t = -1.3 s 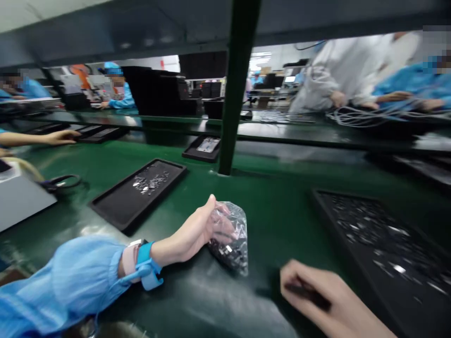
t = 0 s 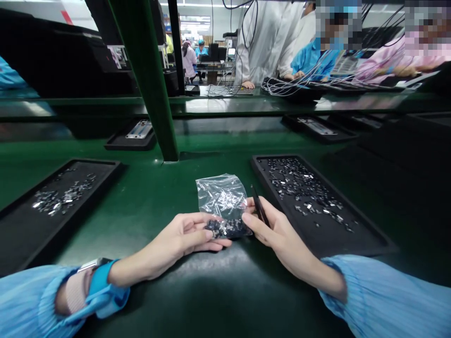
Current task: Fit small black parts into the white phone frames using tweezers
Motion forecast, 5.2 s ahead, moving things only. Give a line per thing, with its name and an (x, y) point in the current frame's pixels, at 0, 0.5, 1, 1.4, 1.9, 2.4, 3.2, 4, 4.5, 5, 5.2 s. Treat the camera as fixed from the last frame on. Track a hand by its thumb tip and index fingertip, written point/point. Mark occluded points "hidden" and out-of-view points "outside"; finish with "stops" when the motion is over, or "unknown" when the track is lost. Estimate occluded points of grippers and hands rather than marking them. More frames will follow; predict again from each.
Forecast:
black tweezers: (260, 208) (255, 216) (256, 219) (257, 219) (258, 221) (260, 221) (260, 221) (261, 218) stops
left hand: (220, 231)/(225, 221) (223, 238)/(230, 218) (222, 237)/(228, 222) (221, 230)/(229, 224) (218, 227)/(227, 225) (217, 225)/(230, 223) (215, 223)/(226, 220) (214, 227)/(226, 215) (213, 231)/(227, 218) stops
right hand: (242, 212)/(244, 209) (238, 223)/(232, 222) (242, 236)/(234, 220) (243, 236)/(236, 221) (246, 239)/(236, 220) (248, 240)/(237, 218) (251, 235)/(237, 215) (249, 233)/(237, 218) (247, 233)/(237, 221) (246, 226)/(237, 221) (246, 226)/(240, 221)

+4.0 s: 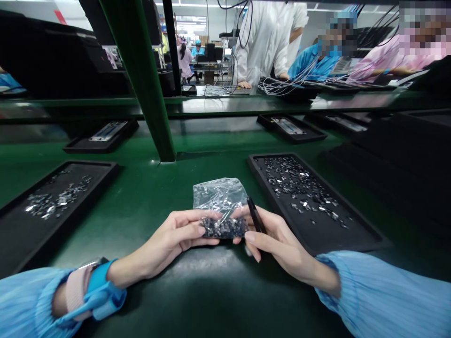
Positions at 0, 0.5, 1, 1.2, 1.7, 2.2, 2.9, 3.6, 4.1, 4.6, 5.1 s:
clear plastic bag of small black parts: (221, 210) (221, 208) (222, 211) (222, 210) (222, 209) (222, 215) (210, 208) (170, 171) (144, 170) (139, 167) (139, 167)
black tweezers: (256, 217) (257, 217) (255, 214) (257, 214) (256, 212) (253, 219) (245, 222) hidden hidden hidden (319, 184)
black tray with white phone frame: (290, 128) (290, 128) (290, 128) (290, 128) (290, 128) (290, 128) (290, 128) (266, 125) (254, 127) (206, 174) (211, 239)
left hand: (210, 227)/(222, 214) (210, 231)/(223, 218) (210, 233)/(224, 215) (210, 232)/(225, 214) (212, 233)/(224, 215) (220, 233)/(227, 220) (218, 228)/(224, 225) (174, 180)/(178, 184) (139, 175)/(139, 181) (119, 161)/(97, 176) (188, 187)/(187, 170)
right hand: (245, 232)/(233, 217) (243, 232)/(233, 220) (242, 226)/(234, 221) (242, 225)/(236, 220) (242, 222)/(235, 218) (238, 229)/(232, 221) (231, 233)/(227, 231) (279, 137)/(281, 135) (266, 139)/(257, 132) (232, 193)/(212, 186) (292, 201)/(286, 203)

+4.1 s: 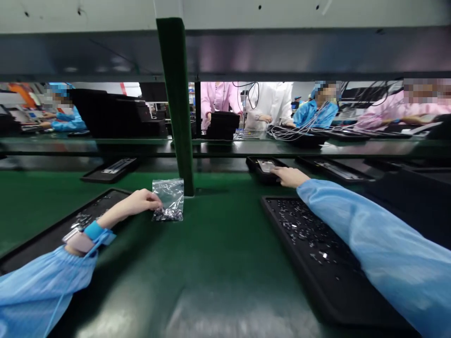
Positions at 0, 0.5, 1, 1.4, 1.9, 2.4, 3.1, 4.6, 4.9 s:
black tweezers: hidden hidden (332, 233) (301, 212) (295, 213) (269, 210) (237, 229) (233, 243) (229, 246)
black tray with white phone frame: (267, 169) (227, 211) (226, 282) (242, 294) (248, 301) (251, 314) (244, 311) stops
left hand: (164, 205)/(162, 210) (154, 192)/(136, 203) (205, 221)/(205, 204) (214, 230)/(214, 217) (217, 236)/(218, 225) (218, 237)/(220, 227) (219, 238)/(224, 236) (217, 246)/(221, 251) (217, 248)/(223, 250)
right hand: (280, 180)/(271, 173) (248, 233)/(229, 223) (308, 248)/(303, 250) (289, 214)/(286, 214) (284, 216)/(284, 218) (261, 222)/(259, 222) (230, 238)/(229, 244) (232, 249)/(232, 252) (234, 252)/(234, 252)

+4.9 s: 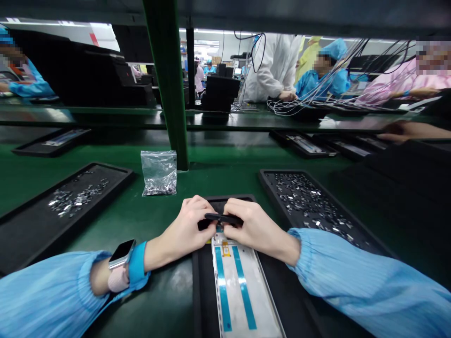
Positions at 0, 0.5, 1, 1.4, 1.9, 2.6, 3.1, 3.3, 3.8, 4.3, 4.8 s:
black tweezers: (225, 219) (229, 216) (231, 215) (230, 215) (228, 218) (222, 225) (227, 221) (229, 212) (228, 202) (232, 197) (231, 198)
left hand: (213, 221)/(219, 222) (215, 220)/(219, 222) (217, 219)/(220, 222) (214, 220)/(219, 221) (215, 219)/(218, 221) (211, 224)/(223, 222) (216, 226)/(220, 231) (217, 224)/(221, 232) (217, 226)/(219, 232) (219, 218)/(223, 223) (218, 220)/(223, 225)
right hand: (230, 224)/(230, 224) (230, 221)/(231, 223) (228, 219)/(225, 221) (230, 221)/(231, 222) (231, 223)/(230, 223) (230, 227)/(227, 225) (231, 224)/(227, 224) (230, 220)/(226, 221) (230, 220)/(226, 221) (226, 213)/(226, 218) (227, 218)/(226, 221)

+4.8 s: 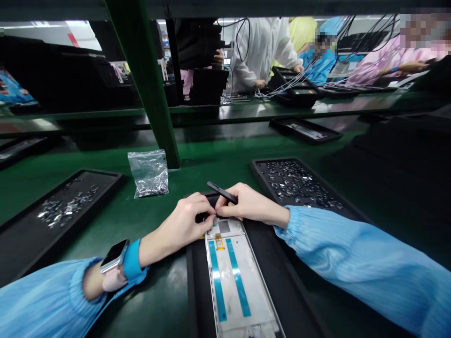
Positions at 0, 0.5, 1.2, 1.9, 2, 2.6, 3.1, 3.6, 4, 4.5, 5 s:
black tweezers: (223, 192) (220, 195) (243, 190) (229, 191) (229, 190) (226, 193) (232, 191) (231, 192) (227, 197) (232, 191) (230, 193)
right hand: (220, 213)/(219, 215) (221, 213)/(219, 216) (218, 191)/(222, 203) (215, 202)/(218, 204) (214, 203)/(218, 206) (214, 205)/(216, 210) (217, 201)/(221, 205) (218, 201)/(221, 206) (215, 206)/(218, 213) stops

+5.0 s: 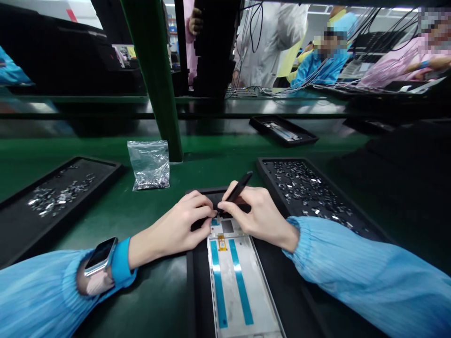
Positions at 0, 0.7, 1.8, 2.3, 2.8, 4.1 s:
black tweezers: (236, 192) (234, 190) (235, 191) (363, 79) hidden (367, 270)
black tray with white phone frame: (238, 277) (238, 278) (239, 278) (228, 190) (222, 147) (194, 128)
black tray with white phone frame: (283, 131) (283, 131) (283, 131) (283, 131) (259, 128) (225, 255)
right hand: (220, 201)/(224, 208) (218, 201)/(220, 205) (220, 201)/(224, 208) (327, 98)/(311, 124) (274, 142)/(276, 138) (322, 260)/(311, 264)

